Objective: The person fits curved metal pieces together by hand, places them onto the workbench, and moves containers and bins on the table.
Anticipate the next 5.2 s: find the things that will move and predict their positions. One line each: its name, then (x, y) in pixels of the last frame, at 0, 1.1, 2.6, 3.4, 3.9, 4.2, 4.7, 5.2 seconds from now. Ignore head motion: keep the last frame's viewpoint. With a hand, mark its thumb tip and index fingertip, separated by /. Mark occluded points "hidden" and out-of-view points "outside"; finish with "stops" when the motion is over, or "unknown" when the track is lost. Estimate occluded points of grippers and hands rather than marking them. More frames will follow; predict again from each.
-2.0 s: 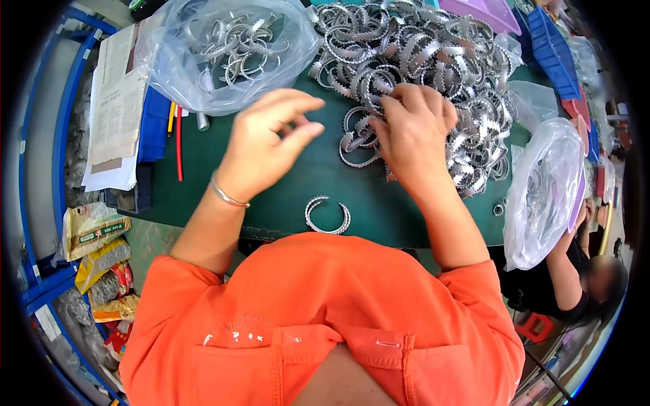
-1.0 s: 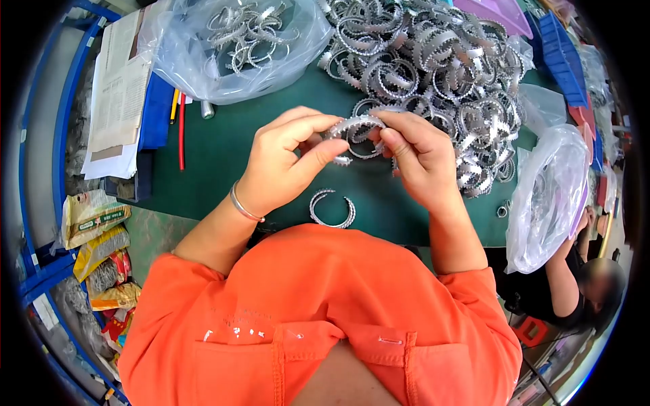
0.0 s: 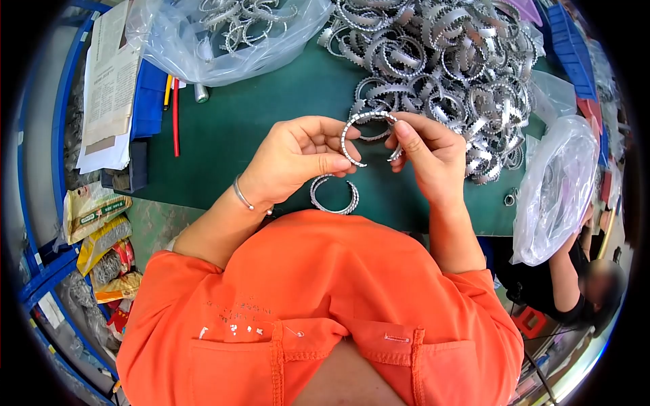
serrated silver open bangle: (370, 138) (363, 129) (358, 144) (365, 147) (359, 149) (358, 151) (363, 153) (364, 151)
left hand: (346, 160)/(355, 130) (349, 160)/(343, 147) (334, 124)/(344, 122) (340, 128)/(358, 118) (342, 128)/(350, 120) (348, 131)/(354, 125) (355, 137)/(367, 132) (355, 139)/(370, 135)
right hand: (400, 124)/(391, 115) (364, 161)/(371, 141) (352, 171)/(370, 158) (350, 181)/(366, 174) (348, 181)/(370, 171) (346, 183)/(368, 172) (345, 187)/(360, 180) (346, 182)/(359, 174)

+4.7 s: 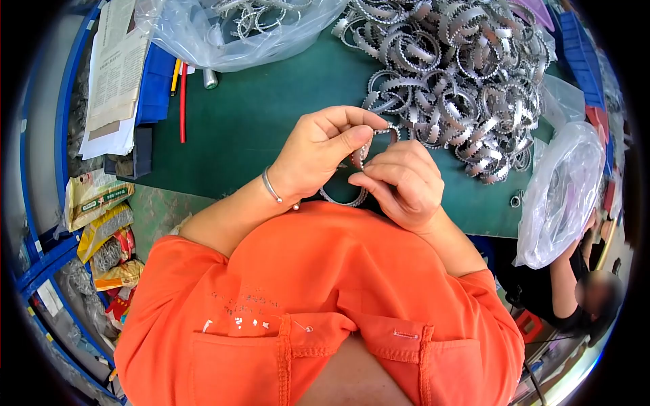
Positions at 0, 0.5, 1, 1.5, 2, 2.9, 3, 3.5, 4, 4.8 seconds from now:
serrated silver open bangle: (377, 145) (378, 143) (379, 134) (377, 136) (383, 131) (383, 140) (382, 139) (386, 137) (383, 136) (344, 189)
left hand: (369, 128)/(381, 124) (370, 130)/(384, 127) (349, 114)/(365, 110) (348, 110)/(369, 116) (349, 108)/(369, 126) (346, 113)/(367, 112) (344, 110)/(367, 111) (350, 105)/(355, 120) (353, 106)/(352, 123) (328, 204)/(337, 195)
right hand: (356, 179)/(372, 172) (357, 174)/(372, 166) (424, 126)/(409, 133) (423, 126)/(400, 110) (429, 120)/(398, 107) (421, 140)/(410, 113) (424, 134)/(409, 110) (426, 128)/(394, 115) (421, 129)/(390, 120) (362, 212)/(357, 196)

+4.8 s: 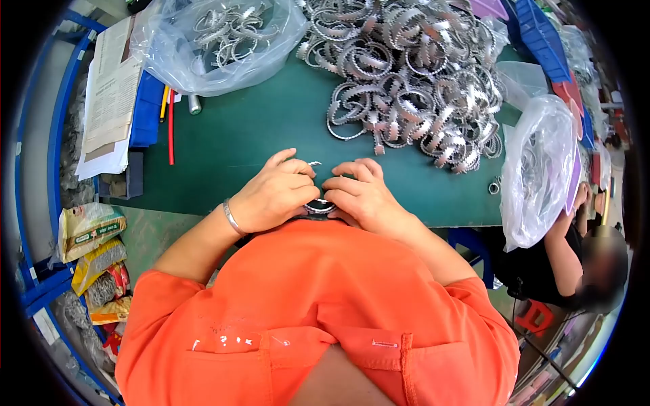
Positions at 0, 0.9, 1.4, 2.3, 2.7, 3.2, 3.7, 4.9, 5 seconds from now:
serrated silver open bangle: (319, 195) (347, 190) stops
serrated silver open bangle: (317, 183) (348, 179) stops
serrated silver open bangle: hidden (412, 90) (368, 103) (317, 136) (550, 164) hidden hidden hidden hidden
stack of newspaper and white sheets: (111, 95) (111, 95) (111, 95) (111, 95) (111, 95) (111, 95) (106, 102) (92, 51) (91, 52)
left hand: (304, 209)/(311, 198) (329, 168)/(329, 144) (348, 123)/(346, 95) (322, 122)/(320, 115) (323, 137)/(328, 123) (212, 155)/(210, 141) (132, 219)/(129, 212) (125, 92)/(106, 93) (125, 92)/(106, 92)
right hand: (338, 213)/(330, 197) (428, 97)/(427, 89) (394, 115)/(387, 106) (351, 159)/(363, 126) (540, 177)/(544, 176) (245, 128)/(212, 84) (124, 138)/(114, 132) (84, 27)/(98, 26) (82, 28)/(98, 26)

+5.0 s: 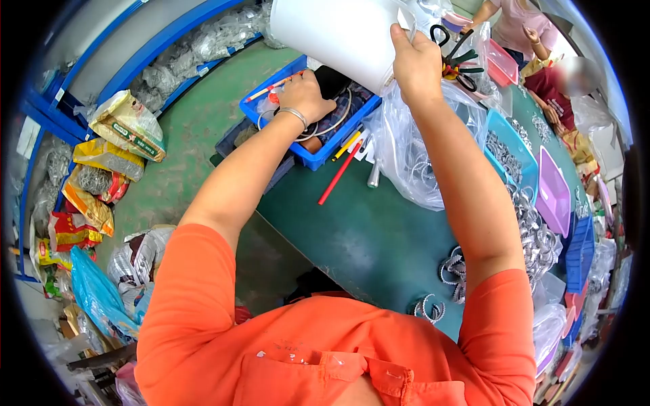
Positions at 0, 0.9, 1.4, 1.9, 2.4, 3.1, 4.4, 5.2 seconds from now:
stack of newspaper and white sheets: (337, 33) (348, 31) (329, 35) (314, 94) stops
black smartphone: (328, 85) (314, 98) (305, 103) hidden hidden hidden hidden hidden
smooth oval metal ring: hidden hidden hidden hidden (501, 105) (438, 242) (436, 267) (441, 276)
left hand: (329, 103)/(308, 78) (293, 63)/(294, 75) (272, 62)/(285, 74) (204, 92)/(217, 89) (284, 145)/(278, 127) (425, 246)/(434, 215) (427, 267)/(436, 256) (432, 271)/(437, 260)
right hand: (393, 27)/(392, 42) (416, 22)/(410, 35) (385, 41)/(386, 54) (367, 162)/(366, 141) (507, 109)/(499, 110) (449, 247)/(435, 245) (434, 278)/(441, 261) (445, 288)/(453, 275)

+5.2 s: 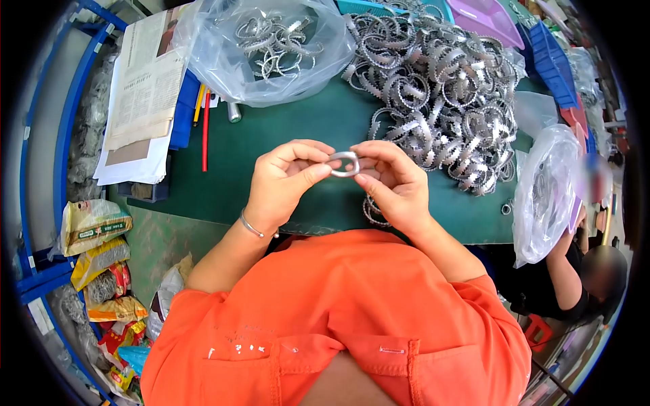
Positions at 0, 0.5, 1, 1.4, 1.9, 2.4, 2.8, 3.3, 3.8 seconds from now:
smooth oval metal ring: (342, 164) (359, 163) (481, 110) (577, 168) (562, 177) hidden hidden hidden hidden
left hand: (325, 165)/(325, 149) (335, 170)/(338, 151) (313, 173)/(312, 160) (303, 188)/(302, 178) (305, 189)/(307, 181) (304, 187)/(305, 177) (307, 186)/(307, 175) (333, 174)/(335, 159) (382, 188)/(384, 170)
right hand: (359, 175)/(354, 155) (370, 179)/(367, 155) (490, 121)/(494, 100) (587, 166)/(589, 162) (567, 179)/(568, 173) (582, 139)/(585, 123) (416, 154)/(443, 128) (436, 122)/(440, 117) (446, 131)/(449, 124)

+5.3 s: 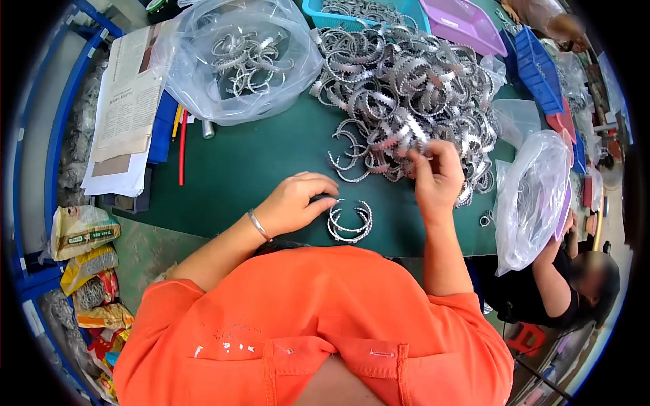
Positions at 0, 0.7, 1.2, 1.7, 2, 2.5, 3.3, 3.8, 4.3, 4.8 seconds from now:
serrated silver open bangle: (411, 137) (341, 164) (336, 176) (340, 181) (344, 181) (343, 184) (336, 182) (332, 179) (337, 183) (344, 185)
left hand: (331, 201)/(333, 194) (314, 171)/(313, 138) (308, 170)/(318, 170) (312, 176)/(319, 168) (321, 188)/(326, 170) (325, 200)/(329, 195) (309, 171)/(320, 165) (306, 166)/(319, 167) (306, 173)/(323, 166) (317, 184)/(328, 172)
right hand: (416, 152)/(421, 148) (361, 169)/(356, 154) (352, 196)/(354, 157) (364, 181)/(358, 163) (368, 178)/(362, 162) (368, 171)/(361, 159) (365, 176)/(351, 172) (368, 176)/(350, 163) (362, 182)/(349, 168) (363, 183)/(354, 166)

